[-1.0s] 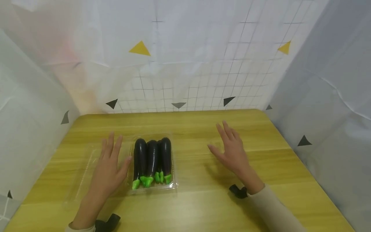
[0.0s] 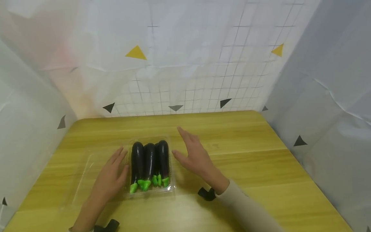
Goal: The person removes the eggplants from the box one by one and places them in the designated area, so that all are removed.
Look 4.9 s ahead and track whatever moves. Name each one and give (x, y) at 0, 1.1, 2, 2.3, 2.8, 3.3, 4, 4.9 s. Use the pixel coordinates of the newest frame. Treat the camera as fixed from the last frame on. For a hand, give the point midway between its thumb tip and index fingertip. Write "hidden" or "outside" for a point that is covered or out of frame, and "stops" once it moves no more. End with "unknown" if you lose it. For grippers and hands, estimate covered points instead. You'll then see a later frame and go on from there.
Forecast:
dark purple eggplant with green stem: (164, 162) (164, 162) (164, 157) (164, 155) (164, 155) (165, 154) (166, 153) (180, 145)
right hand: (179, 139) (164, 152) (165, 148) (165, 147) (167, 146) (167, 145) (169, 144) (183, 136)

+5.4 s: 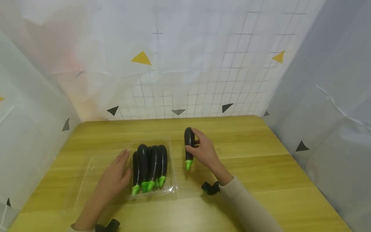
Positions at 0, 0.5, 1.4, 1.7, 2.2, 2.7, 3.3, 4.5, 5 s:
dark purple eggplant with green stem: (190, 146) (196, 145) (199, 148) (199, 149) (199, 150) (194, 150) stops
right hand: (193, 138) (199, 137) (201, 139) (201, 141) (200, 141) (196, 142) (194, 141) (195, 135) (191, 135)

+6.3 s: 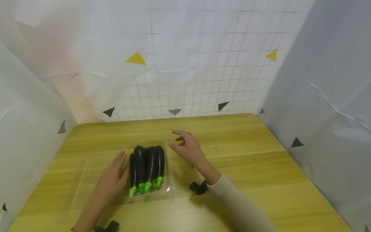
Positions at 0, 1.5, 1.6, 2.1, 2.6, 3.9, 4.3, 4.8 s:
dark purple eggplant with green stem: (151, 168) (151, 168) (151, 168) (152, 168) (153, 166) (154, 161) (157, 156) (164, 152)
right hand: (174, 138) (157, 152) (156, 153) (153, 157) (155, 157) (156, 151) (159, 147) (166, 143)

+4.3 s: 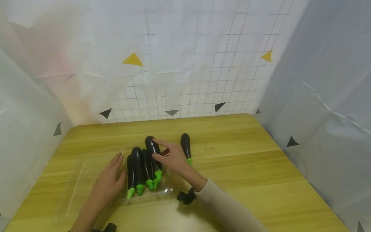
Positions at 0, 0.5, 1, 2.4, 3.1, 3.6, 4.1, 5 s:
dark purple eggplant with green stem: (154, 157) (161, 153) (167, 151) (184, 146) (190, 144) (193, 144) (194, 147) (193, 148)
right hand: (156, 148) (163, 144) (170, 142) (187, 137) (194, 135) (198, 137) (198, 139) (200, 140)

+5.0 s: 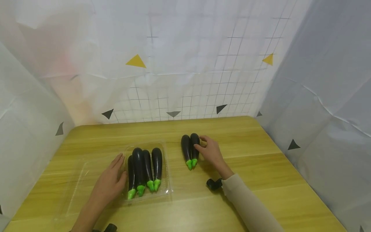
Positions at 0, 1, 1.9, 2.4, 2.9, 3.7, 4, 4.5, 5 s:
right hand: (201, 141) (203, 135) (192, 133) (184, 134) (179, 138) (167, 142) (164, 143) (158, 149) (151, 151)

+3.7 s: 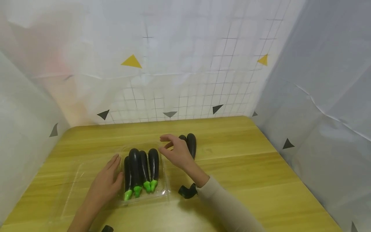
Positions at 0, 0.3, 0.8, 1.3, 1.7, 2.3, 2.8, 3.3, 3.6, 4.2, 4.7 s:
dark purple eggplant with green stem: (136, 171) (136, 171) (136, 171) (136, 171) (136, 171) (136, 171) (136, 171) (137, 170) (138, 168) (140, 166) (143, 163)
right hand: (163, 142) (161, 144) (154, 149) (148, 151) (144, 153) (138, 159) (136, 160) (136, 160) (137, 159) (141, 156) (143, 152)

